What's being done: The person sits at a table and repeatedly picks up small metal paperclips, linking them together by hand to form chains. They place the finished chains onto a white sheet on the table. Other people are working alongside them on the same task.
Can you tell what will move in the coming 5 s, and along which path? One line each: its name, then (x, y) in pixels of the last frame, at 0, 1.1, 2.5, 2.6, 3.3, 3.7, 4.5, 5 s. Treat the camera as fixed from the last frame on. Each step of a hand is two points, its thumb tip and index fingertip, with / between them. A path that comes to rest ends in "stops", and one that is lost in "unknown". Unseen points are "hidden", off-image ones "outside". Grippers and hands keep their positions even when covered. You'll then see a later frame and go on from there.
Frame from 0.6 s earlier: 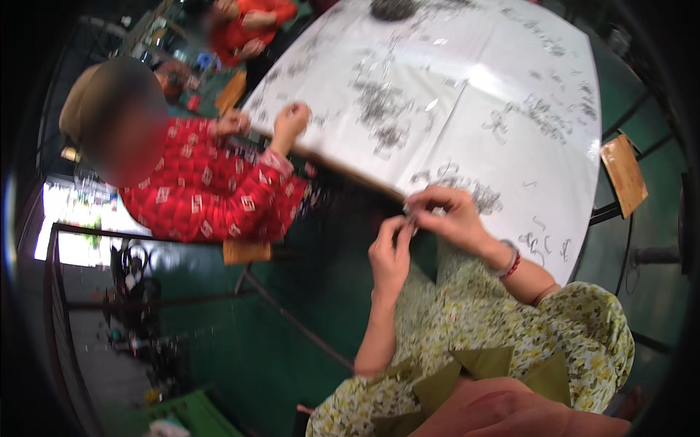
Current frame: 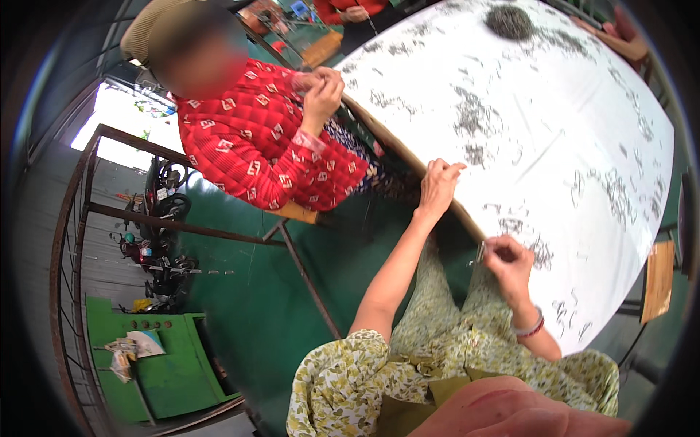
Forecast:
small bunch of metal clips: (480, 253) (474, 243) (482, 257) (482, 253) (481, 266) (484, 247) (463, 271) (444, 298)
left hand: (457, 178)/(462, 171) (470, 235)/(472, 232) (473, 263)/(471, 256) (473, 264)/(471, 255) (462, 139)/(461, 134) (479, 217)/(481, 213) (507, 227)/(504, 221) (488, 206)/(484, 202)
right hand: (487, 252)/(485, 244) (484, 245)/(481, 230) (489, 257)/(488, 241) (488, 257)/(487, 244) (489, 271)/(485, 259) (489, 246)/(487, 236) (468, 278)/(465, 268) (453, 304)/(449, 298)

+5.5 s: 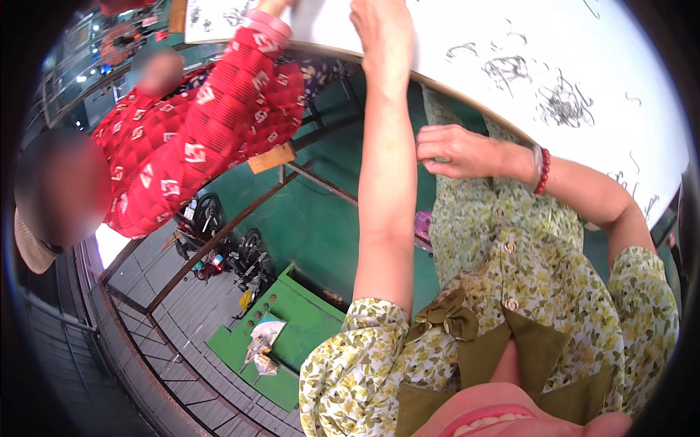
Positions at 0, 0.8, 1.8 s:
left hand: (398, 0)/(395, 4) (388, 10)/outside outside
right hand: (430, 168)/(421, 161) (415, 148)/(394, 137) (407, 140)/(398, 125)

